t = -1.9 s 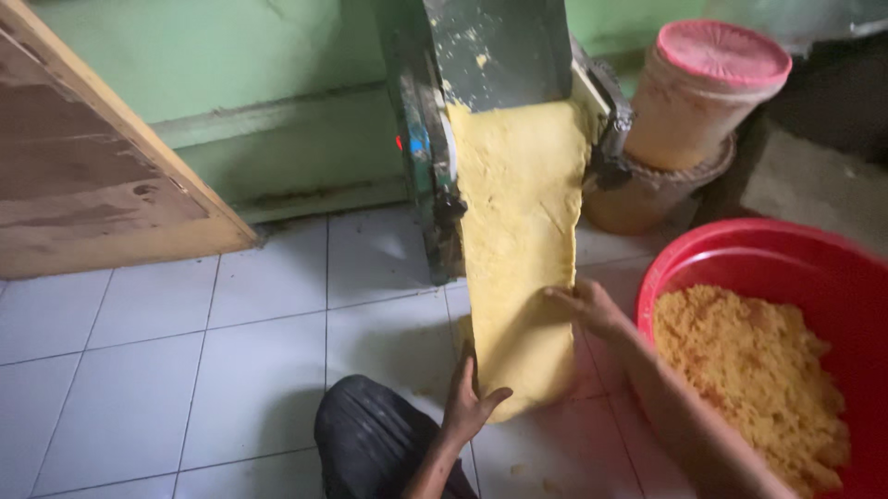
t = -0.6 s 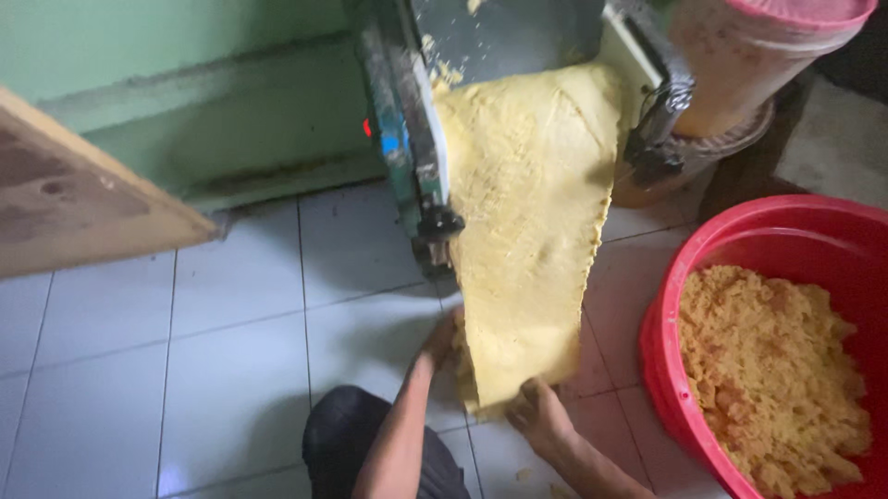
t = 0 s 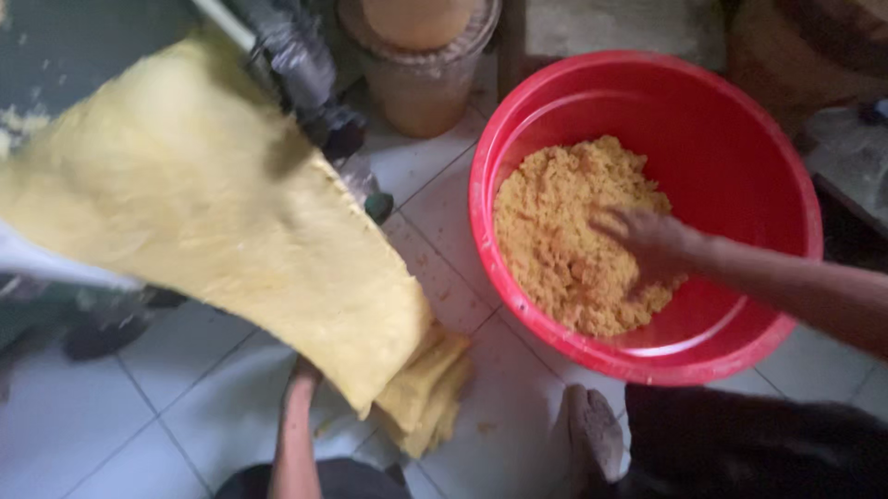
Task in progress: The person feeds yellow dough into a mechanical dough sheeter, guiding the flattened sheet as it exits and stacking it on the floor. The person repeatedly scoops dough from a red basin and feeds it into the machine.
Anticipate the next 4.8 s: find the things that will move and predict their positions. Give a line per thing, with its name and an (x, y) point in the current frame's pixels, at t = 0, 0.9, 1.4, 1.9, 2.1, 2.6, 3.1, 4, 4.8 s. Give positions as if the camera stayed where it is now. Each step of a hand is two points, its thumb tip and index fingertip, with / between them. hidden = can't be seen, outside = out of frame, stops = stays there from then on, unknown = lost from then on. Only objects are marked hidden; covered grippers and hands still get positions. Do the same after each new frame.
long yellow dough sheet: (257, 236) (281, 254) (351, 232) (358, 221) (345, 226) (351, 229) (361, 225) (340, 241) (337, 241)
handful of crumbly yellow dough: hidden (614, 260) (623, 213) outside outside outside outside outside outside
left hand: (312, 331)/(334, 320) (354, 332)/(378, 327) (387, 328)/(412, 323) (392, 318)/(417, 312) (379, 323)/(404, 314) (373, 307)/(400, 297) (386, 311)/(412, 304) (390, 339)/(378, 315) (392, 333)/(388, 314)
right hand: (617, 307)/(577, 224) (597, 289)/(580, 250) (638, 233)/(612, 197) outside (5, 20)/outside (123, 24)/outside (114, 39)/(79, 20) (78, 81)/(51, 75) (139, 10)/outside

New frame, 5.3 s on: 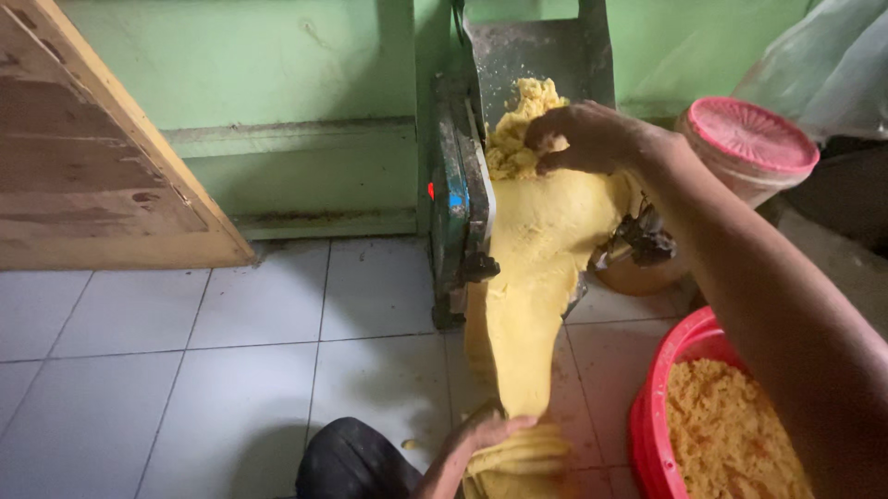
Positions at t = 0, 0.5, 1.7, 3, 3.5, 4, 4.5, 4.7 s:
long yellow dough sheet: (524, 326) (526, 323) (535, 327) (533, 324) (531, 328) (535, 323) (497, 304) (468, 284)
handful of crumbly yellow dough: (527, 132) (529, 129) (529, 147) (529, 147) (508, 157) (530, 173) stops
left hand: (543, 425)/(536, 411) (531, 424)/(530, 401) (536, 450)/(536, 430) (513, 423)/(517, 408) (525, 435)/(532, 417) (530, 436)/(529, 431) (495, 432)/(492, 429) (487, 434)/(485, 431)
right hand: (533, 168)/(524, 141) (507, 146)/(497, 141) (543, 90)/(535, 85) (546, 145)/(526, 129) (504, 159)/(485, 133) (556, 147)/(552, 146) unknown

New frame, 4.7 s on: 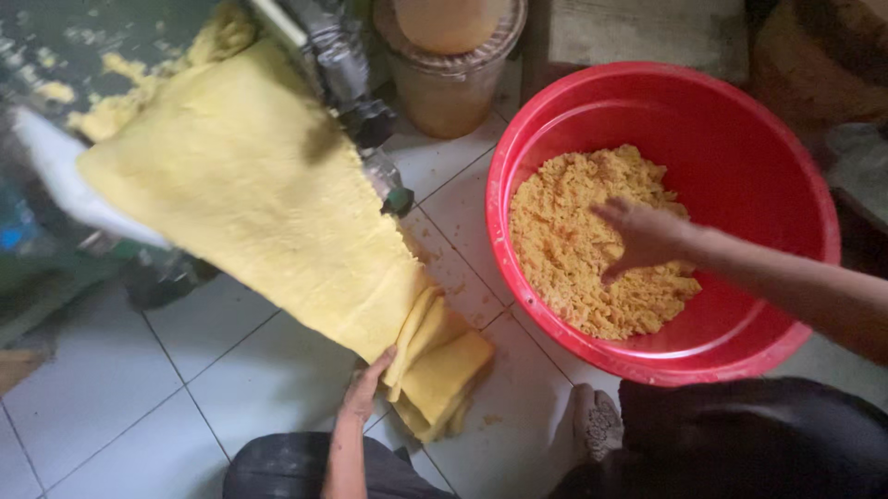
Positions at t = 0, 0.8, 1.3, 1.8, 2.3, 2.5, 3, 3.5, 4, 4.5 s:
long yellow dough sheet: (284, 222) (261, 256) (350, 210) (354, 190) (359, 200) (365, 208) (349, 203) (349, 194) (359, 191) (365, 198)
handful of crumbly yellow dough: hidden (504, 269) (625, 228) outside (157, 0) (156, 1) (144, 22) (161, 11) (167, 39) (167, 39)
left hand: (392, 347)/(395, 339) (395, 355)/(388, 334) (400, 336)/(400, 317) (425, 333)/(424, 330) (432, 324)/(439, 316) (424, 343)/(426, 311) (408, 341)/(411, 313) (407, 324)/(406, 301) (411, 319)/(410, 322) (427, 337)/(432, 330)
right hand: (596, 285)/(580, 203) (505, 295)/(489, 245) (609, 239)/(600, 229) outside (213, 33)/outside (207, 10)/outside (163, 43)/(155, 36) outside (78, 24)/(63, 6) (187, 30)/(184, 23)

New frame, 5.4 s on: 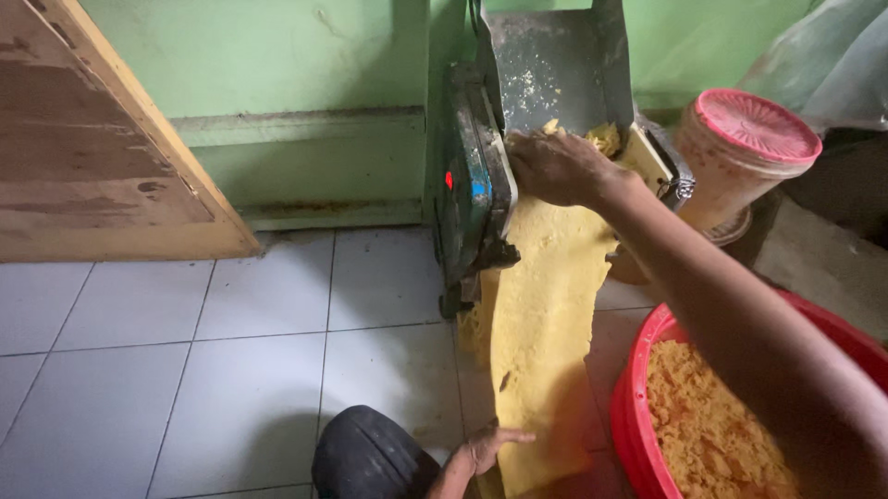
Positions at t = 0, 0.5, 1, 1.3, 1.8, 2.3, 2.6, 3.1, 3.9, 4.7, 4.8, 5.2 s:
long yellow dough sheet: (547, 319) (550, 300) (532, 302) (506, 275) (429, 267) (510, 313) (532, 290) (547, 290) (546, 295) (539, 285) (535, 286) (537, 274)
handful of crumbly yellow dough: hidden hidden hidden hidden (632, 495) (674, 496) (746, 377) (519, 130) (532, 143) (534, 142) (526, 141) (516, 155)
left hand: (529, 447)/(551, 433) (531, 443)/(534, 435) (523, 439)/(511, 441) (510, 431)/(506, 426) (494, 484)/(481, 457) (503, 472)/(499, 472) (520, 431)/(509, 435) (528, 395)/(531, 382) (528, 387)/(526, 376) (518, 377)/(513, 365) (512, 379)/(508, 365) (507, 375)/(506, 355)
right hand: (508, 159)/(511, 154) (542, 158)/(542, 142) (546, 166)/(542, 132) (692, 409)/(704, 338) outside/(608, 463) outside/(658, 465) (753, 409)/(735, 365) (514, 162)/(514, 99) (515, 126)/(501, 104) (537, 132)/(531, 123) (506, 141)/(498, 120) (531, 163)/(524, 149)

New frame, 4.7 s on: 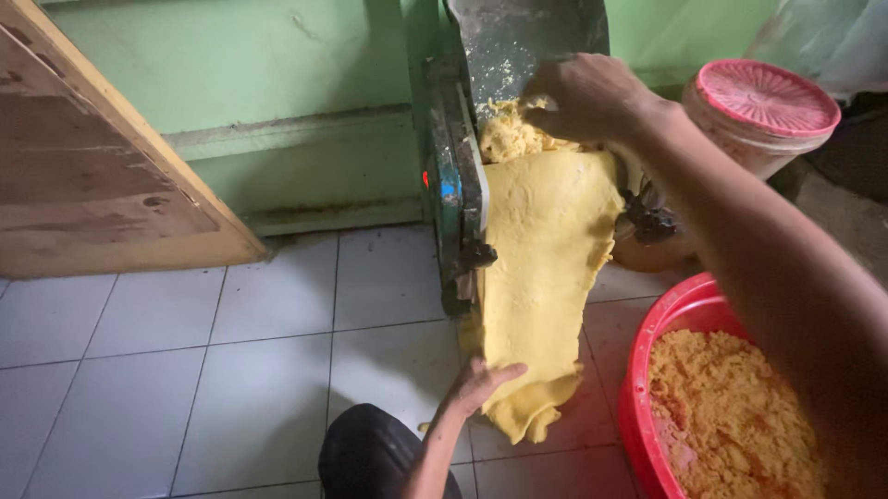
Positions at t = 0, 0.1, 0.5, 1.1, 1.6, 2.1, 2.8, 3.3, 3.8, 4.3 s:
long yellow dough sheet: (541, 277) (537, 278) (539, 266) (513, 259) (437, 270) (419, 283) (515, 270) (539, 247) (543, 238) (545, 243)
handful of crumbly yellow dough: (520, 133) (511, 133) (502, 148) (525, 152) (525, 152) (525, 152) (525, 152) (525, 152) hidden hidden
handful of crumbly yellow dough: hidden hidden hidden hidden (724, 423) (710, 416) (692, 478) (792, 325) (501, 120) (516, 137)
left hand: (521, 371)/(518, 359) (515, 374)/(513, 359) (510, 369)/(511, 348) (513, 402)/(507, 378) (502, 435)/(494, 422) (463, 430)/(473, 421) (482, 381)/(499, 362) (495, 343)/(518, 327) (478, 310)/(515, 296) (485, 291)/(507, 283)
right hand: (524, 122)/(519, 113) (491, 134)/(482, 113) (518, 155)/(512, 140) (629, 182)/(647, 172) (708, 462)/(717, 400) (692, 452)/(702, 403) (679, 477)/(668, 432) (811, 310)/(784, 295) (495, 149)/(490, 103) (550, 150)/(533, 119)

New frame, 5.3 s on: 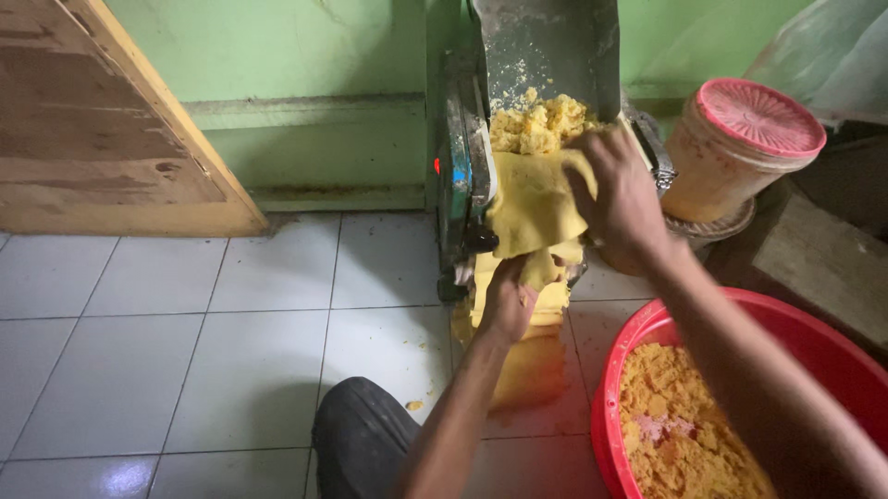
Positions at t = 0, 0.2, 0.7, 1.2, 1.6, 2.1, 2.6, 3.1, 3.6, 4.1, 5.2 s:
long yellow dough sheet: (534, 205) (536, 190) (537, 166) (528, 165) (542, 128) (545, 138) hidden hidden hidden hidden hidden
folded yellow dough sheet: (527, 333) (527, 333) (527, 333) (527, 333) (527, 333) (527, 333) (527, 333) (526, 309) (524, 306) (526, 322) (545, 258)
left hand: (521, 254)/(544, 246) (516, 251)/(539, 246) (570, 306)/(577, 293) (529, 394)/(529, 382) (507, 446)/(505, 432) (503, 451)/(501, 440) (503, 452)/(499, 441) (474, 315)/(466, 298) (481, 298)/(474, 280) (491, 305)/(495, 280) (517, 144)/(521, 139)
right hand: (564, 172)/(565, 148) (529, 129)/(522, 114) (572, 107)/(559, 103) (535, 204)/(533, 144) (554, 113)/(552, 109) (557, 152)/(574, 128) (582, 139)/(565, 124) (556, 300)/(572, 286) (536, 258)/(546, 241) (536, 342)/(539, 314) (570, 149)/(571, 143)

